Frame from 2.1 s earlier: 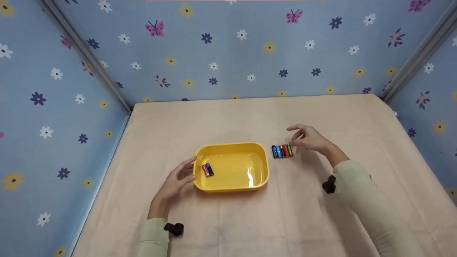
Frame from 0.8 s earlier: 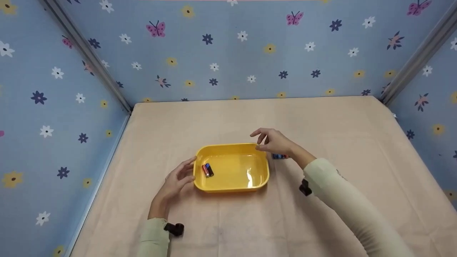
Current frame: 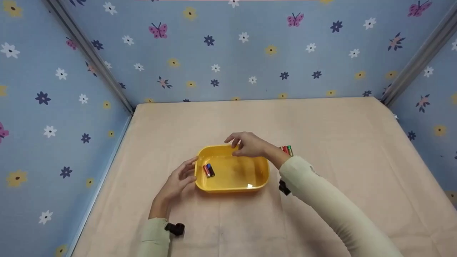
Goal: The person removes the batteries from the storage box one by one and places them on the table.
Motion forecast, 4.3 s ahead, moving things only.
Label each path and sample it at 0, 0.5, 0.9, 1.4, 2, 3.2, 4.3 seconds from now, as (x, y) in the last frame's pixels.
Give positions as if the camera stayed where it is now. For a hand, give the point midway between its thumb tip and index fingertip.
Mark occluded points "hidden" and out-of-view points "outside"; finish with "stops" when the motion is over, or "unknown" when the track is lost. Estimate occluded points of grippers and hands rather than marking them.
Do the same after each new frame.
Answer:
blue and black battery: (211, 170) (211, 170) (211, 170) (211, 170) (209, 171) (212, 169) (226, 167)
right hand: (224, 146) (214, 149) (208, 158) (207, 164) (204, 173) (206, 170) (220, 168)

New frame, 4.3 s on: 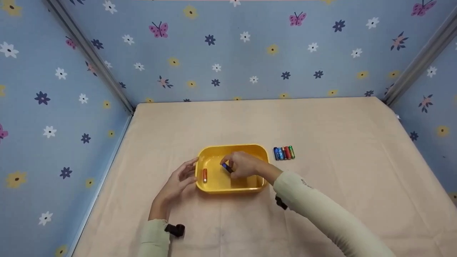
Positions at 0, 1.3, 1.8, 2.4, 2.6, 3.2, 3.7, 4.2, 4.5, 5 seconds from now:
blue and black battery: (227, 168) (251, 151) (270, 143) (287, 145) (291, 146) (294, 150) stops
right hand: (221, 168) (245, 150) (262, 141) (280, 144) (283, 145) (288, 148) (288, 149) (287, 147) (288, 145) (291, 139)

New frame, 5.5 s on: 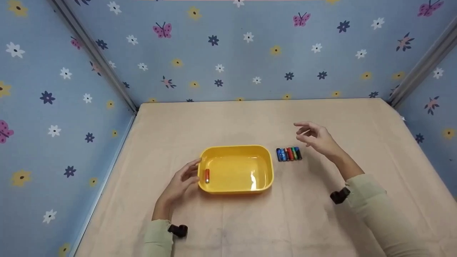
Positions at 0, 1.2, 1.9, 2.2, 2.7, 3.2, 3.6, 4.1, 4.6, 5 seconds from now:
right hand: (290, 127) (266, 137) (248, 142) (240, 146) (233, 154) (226, 159) (217, 160) (209, 164) (205, 170) (202, 176)

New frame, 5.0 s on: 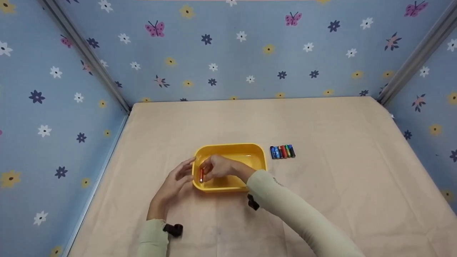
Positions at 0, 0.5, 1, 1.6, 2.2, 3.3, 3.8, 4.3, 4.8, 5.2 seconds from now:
red battery: (201, 175) (202, 182) (210, 182) (215, 183) (215, 184) (224, 170) (237, 161) (250, 154) (267, 148) (284, 148)
right hand: (196, 174) (197, 178) (204, 185) (210, 186) (209, 181) (219, 169) (231, 160) (244, 152) (261, 148) (278, 148)

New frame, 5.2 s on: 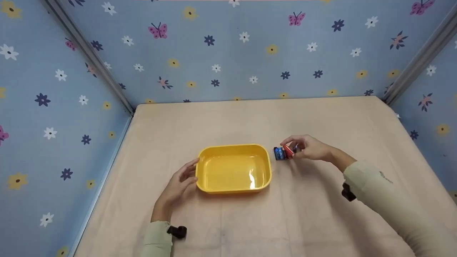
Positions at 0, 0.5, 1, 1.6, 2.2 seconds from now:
red battery: (288, 149) (300, 145) (302, 149) stops
right hand: (282, 149) (293, 144) (295, 146) stops

